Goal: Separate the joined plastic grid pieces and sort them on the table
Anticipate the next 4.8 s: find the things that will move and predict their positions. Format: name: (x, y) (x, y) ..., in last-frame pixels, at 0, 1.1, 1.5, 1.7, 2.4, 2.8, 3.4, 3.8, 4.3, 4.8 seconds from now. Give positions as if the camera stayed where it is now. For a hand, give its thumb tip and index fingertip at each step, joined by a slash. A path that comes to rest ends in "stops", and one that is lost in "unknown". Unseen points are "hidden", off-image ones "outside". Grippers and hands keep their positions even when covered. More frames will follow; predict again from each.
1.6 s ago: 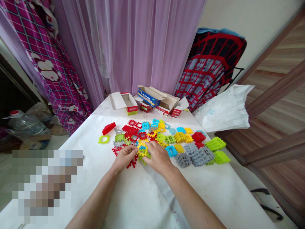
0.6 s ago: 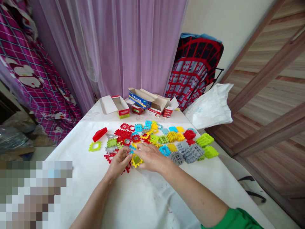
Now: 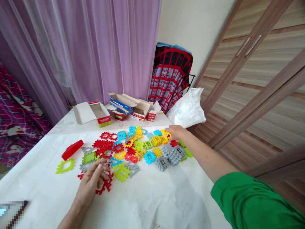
lime green window grid piece: (122, 172) (122, 172) (122, 172) (122, 172) (127, 166) (128, 162) (123, 164) (126, 170) (191, 133) (186, 136)
left hand: (103, 165)/(106, 161) (98, 165)/(98, 162) (103, 190)/(99, 177) (106, 192)/(102, 178) (107, 190)/(106, 179) (124, 169)/(118, 163) (121, 165)/(115, 159) (123, 164)/(120, 156) (101, 178)/(99, 169) (98, 177)/(96, 169)
right hand: (170, 140)/(165, 132) (152, 146)/(149, 141) (126, 173)/(125, 169) (123, 187)/(124, 175) (133, 165)/(128, 165) (134, 164)/(134, 161) (128, 173)/(128, 168) (129, 177)/(130, 162) (191, 139)/(193, 134) (187, 139)/(190, 135)

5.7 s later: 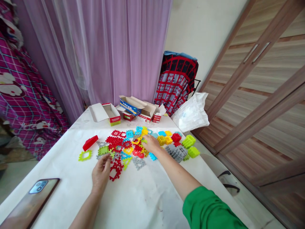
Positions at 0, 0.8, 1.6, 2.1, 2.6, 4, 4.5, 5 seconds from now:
bright blue grid piece: hidden hidden hidden (119, 160) (118, 157) (179, 130) stops
left hand: (110, 159)/(110, 156) (109, 159)/(109, 156) (109, 159)/(109, 156) (115, 159)/(115, 156) (116, 159)/(112, 162) unknown
right hand: (143, 143)/(141, 138) (131, 147)/(130, 146) (130, 145)/(131, 139) (127, 159)/(113, 154) (121, 163)/(119, 153) (182, 131)/(179, 128) (181, 134)/(177, 130) (175, 129)/(170, 126)

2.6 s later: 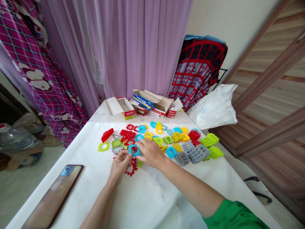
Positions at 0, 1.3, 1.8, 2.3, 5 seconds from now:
bright blue grid piece: (134, 150) (198, 127) (196, 128) (198, 129) hidden
bright blue grid piece: (142, 128) (142, 128) (142, 128) (142, 128) (195, 129)
right hand: (137, 156)/(135, 146) (202, 128)/(197, 124) (199, 131)/(194, 126) (193, 125)/(187, 122) (193, 125)/(193, 124)

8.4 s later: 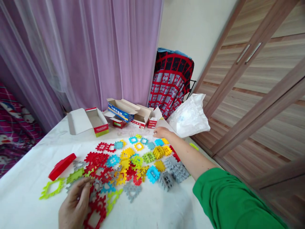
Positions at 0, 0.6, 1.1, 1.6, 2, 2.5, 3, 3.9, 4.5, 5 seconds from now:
bright blue open frame piece: (133, 140) (133, 140) (133, 140) (133, 140) (133, 140) (132, 140) (130, 141) (176, 134) (178, 139) (178, 139)
right hand: (154, 137)/(154, 135) (144, 148)/(141, 140) (151, 133)/(147, 132) (144, 140)/(145, 133) (146, 142)/(149, 136) (132, 144)/(135, 140) (134, 144)/(133, 142) (181, 136)/(178, 136) (183, 139)/(180, 139) (171, 136)/(168, 135)

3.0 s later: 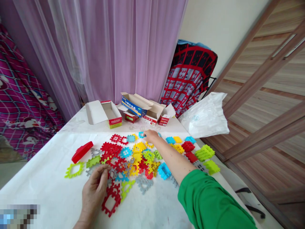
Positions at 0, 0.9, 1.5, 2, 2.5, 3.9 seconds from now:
bright blue open frame piece: (142, 135) (189, 133) (191, 139) stops
right hand: (145, 139)/(144, 137) (195, 136)/(191, 135) (197, 139)/(193, 139) (186, 134)/(182, 133) (138, 181)/(134, 182) (150, 203)/(144, 201)

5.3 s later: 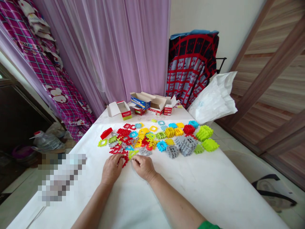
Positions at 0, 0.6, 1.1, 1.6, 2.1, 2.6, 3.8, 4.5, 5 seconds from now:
lime green window grid piece: (151, 136) (151, 136) (151, 136) (151, 136) (150, 135) (138, 138) (141, 153) (180, 138) (205, 129)
left hand: (122, 158)/(125, 157) (128, 161)/(129, 153) (127, 162)/(128, 153) (144, 140)/(147, 137) (148, 137)/(150, 137) (135, 137)/(135, 143) (140, 153)/(140, 154) unknown
right hand: (134, 160)/(131, 161) (137, 157)/(134, 158) (140, 154)/(138, 155) (148, 147)/(146, 149) (148, 145)/(145, 147) (147, 146)/(145, 145) (141, 160)/(141, 148) unknown

